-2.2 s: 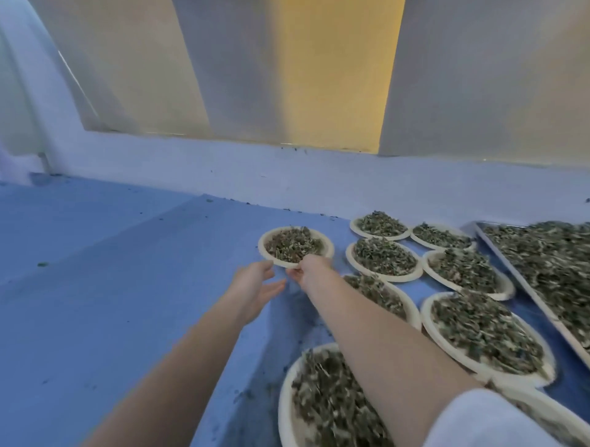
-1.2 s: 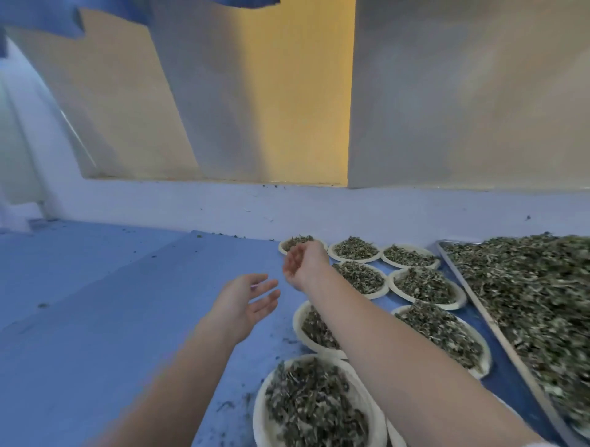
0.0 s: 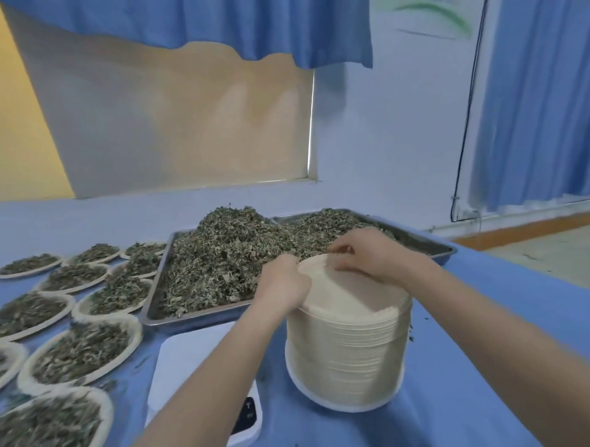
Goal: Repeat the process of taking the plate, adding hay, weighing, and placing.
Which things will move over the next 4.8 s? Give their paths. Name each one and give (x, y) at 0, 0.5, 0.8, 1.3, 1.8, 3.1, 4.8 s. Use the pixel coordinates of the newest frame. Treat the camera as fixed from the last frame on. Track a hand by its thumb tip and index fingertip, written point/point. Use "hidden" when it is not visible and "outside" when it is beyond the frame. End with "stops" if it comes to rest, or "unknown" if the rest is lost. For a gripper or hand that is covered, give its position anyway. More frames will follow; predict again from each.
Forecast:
beige paper plate: (350, 288) (349, 277) (335, 260) (174, 306) (200, 354) stops
large handful of hay: hidden hidden hidden hidden hidden (207, 288) (202, 344)
left hand: (291, 281)/(304, 279) (286, 251)/(300, 242) (276, 241)/(292, 232) (133, 293)/(141, 287) (165, 343)/(145, 330) (193, 300)/(187, 272) (177, 316)/(186, 321)
right hand: (329, 263)/(329, 256) (333, 247)/(334, 240) (328, 221)/(323, 222) (243, 283)/(240, 295) (240, 306)/(239, 309) (212, 294)/(230, 270) (182, 366)/(191, 314)

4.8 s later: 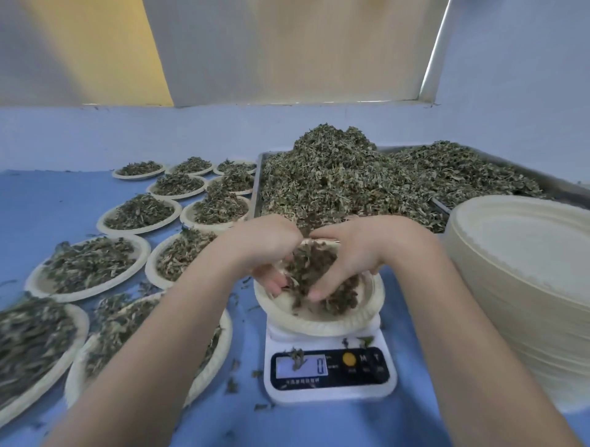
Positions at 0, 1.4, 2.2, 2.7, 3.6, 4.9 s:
pinch of hay: hidden hidden (273, 229) (319, 254) hidden hidden
left hand: (295, 241)/(300, 247) (273, 228)/(280, 213) (254, 223)/(263, 214) (255, 225)/(259, 223) (256, 228)/(259, 225) (270, 234)/(266, 224)
right hand: (308, 298)/(305, 241) (315, 219)/(331, 215) (275, 239)/(265, 238) (285, 252)/(282, 239) (304, 196)/(332, 208) (320, 215)/(332, 201)

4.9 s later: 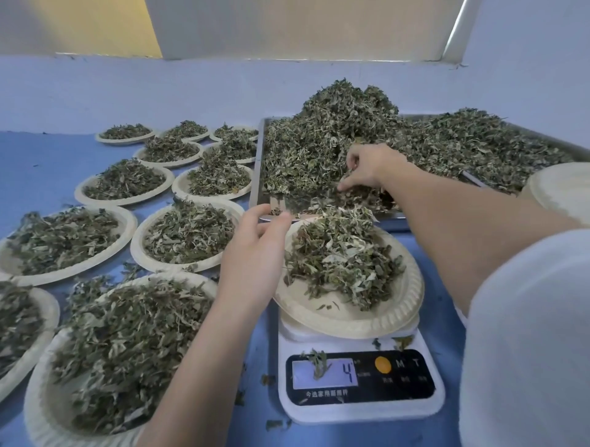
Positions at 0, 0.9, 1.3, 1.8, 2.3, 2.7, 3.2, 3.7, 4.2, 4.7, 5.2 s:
handful of hay: (363, 194) (343, 165) (345, 213) (355, 171) (353, 177) (351, 177) (326, 247) (318, 267) (318, 267) hidden hidden
left hand: (282, 208)/(275, 195) (264, 210)/(266, 210) (266, 201)/(270, 207) (266, 206)/(266, 206) (281, 210)/(273, 209) (284, 215)/(272, 206) (286, 212)/(274, 207) (279, 209)/(273, 206) (283, 211)/(284, 216) (256, 201)/(267, 206) (263, 201)/(270, 207)
right hand: (334, 188)/(348, 172) (302, 198)/(306, 172) (307, 171)/(302, 209) (334, 163)/(313, 168) (334, 172)/(313, 178) (329, 174)/(312, 184) (305, 166)/(283, 207) (323, 148)/(313, 136) (333, 174)/(347, 169) (293, 303)/(280, 220) (333, 239)/(320, 231)

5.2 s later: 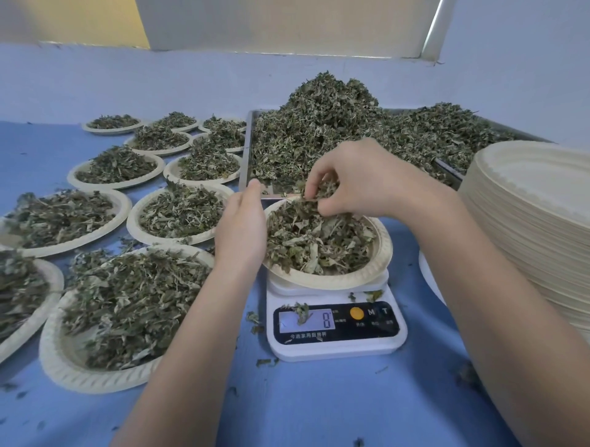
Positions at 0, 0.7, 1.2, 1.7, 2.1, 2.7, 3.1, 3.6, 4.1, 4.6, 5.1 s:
pinch of hay: (326, 190) (330, 145) hidden hidden hidden hidden hidden hidden hidden hidden hidden
small clump of hay: hidden hidden hidden (322, 218) (316, 210) (325, 168) (289, 177) hidden hidden hidden hidden
right hand: (315, 209)/(303, 203) (320, 161)/(309, 151) (284, 170)/(291, 174) (314, 244)/(304, 214) (322, 208)/(305, 202) (328, 164)/(311, 151) (293, 184)/(281, 165) (289, 184)/(283, 181) (300, 179)/(302, 181) (284, 197)/(286, 170) (289, 189)/(286, 171)

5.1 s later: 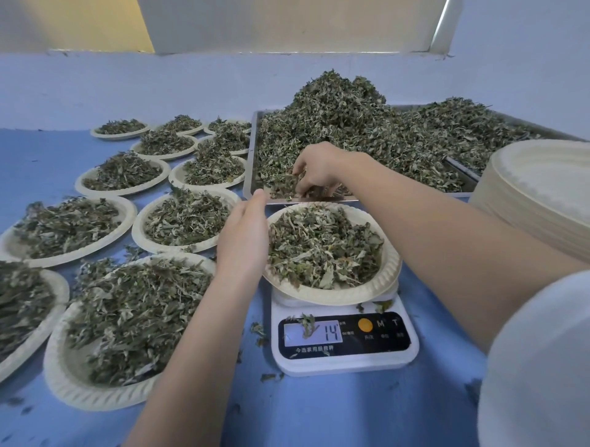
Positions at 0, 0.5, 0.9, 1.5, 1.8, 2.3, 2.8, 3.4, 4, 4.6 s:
pinch of hay: hidden hidden hidden hidden hidden hidden hidden (311, 193) (301, 185) (325, 217)
left hand: (260, 188)/(267, 196) (265, 192)/(270, 202) (270, 196)/(276, 202) (266, 183)/(266, 190) (243, 179)/(253, 186) (247, 181)/(255, 185) (249, 182)/(251, 186) (261, 183)/(262, 188) (257, 184)/(258, 188) (249, 184)/(251, 190)
right hand: (295, 193)/(292, 174) (294, 160)/(313, 142) (358, 184)/(361, 191) (379, 176)/(364, 187) (398, 169)/(373, 181) (389, 174)/(366, 187) (385, 176)/(369, 182) (291, 183)/(300, 182) (296, 179)/(303, 175) (311, 185)/(293, 173)

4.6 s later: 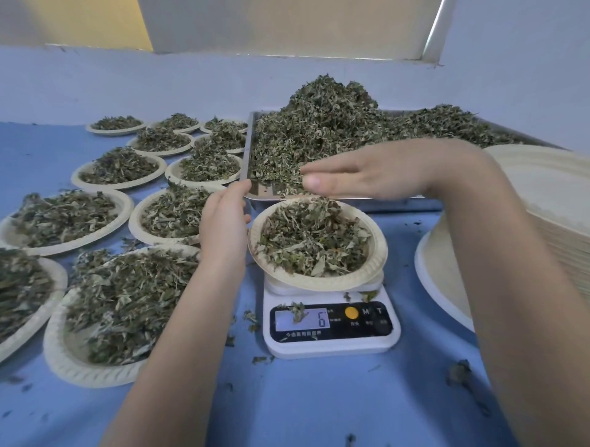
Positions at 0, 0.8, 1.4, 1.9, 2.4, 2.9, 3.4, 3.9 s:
pinch of hay: hidden hidden hidden (311, 193) (308, 160) (306, 177) (313, 163) (317, 164)
left hand: (245, 180)/(247, 185) (254, 186)/(254, 188) (256, 186)/(255, 187) (258, 186)/(257, 186) (256, 187)/(257, 188) stops
right hand: (302, 179)/(286, 169) (322, 167)/(343, 170) (287, 191)/(296, 184) (288, 198)/(298, 201) (286, 150)/(289, 140) (296, 176)/(297, 170) (297, 163)/(299, 157) (301, 147)/(299, 160)

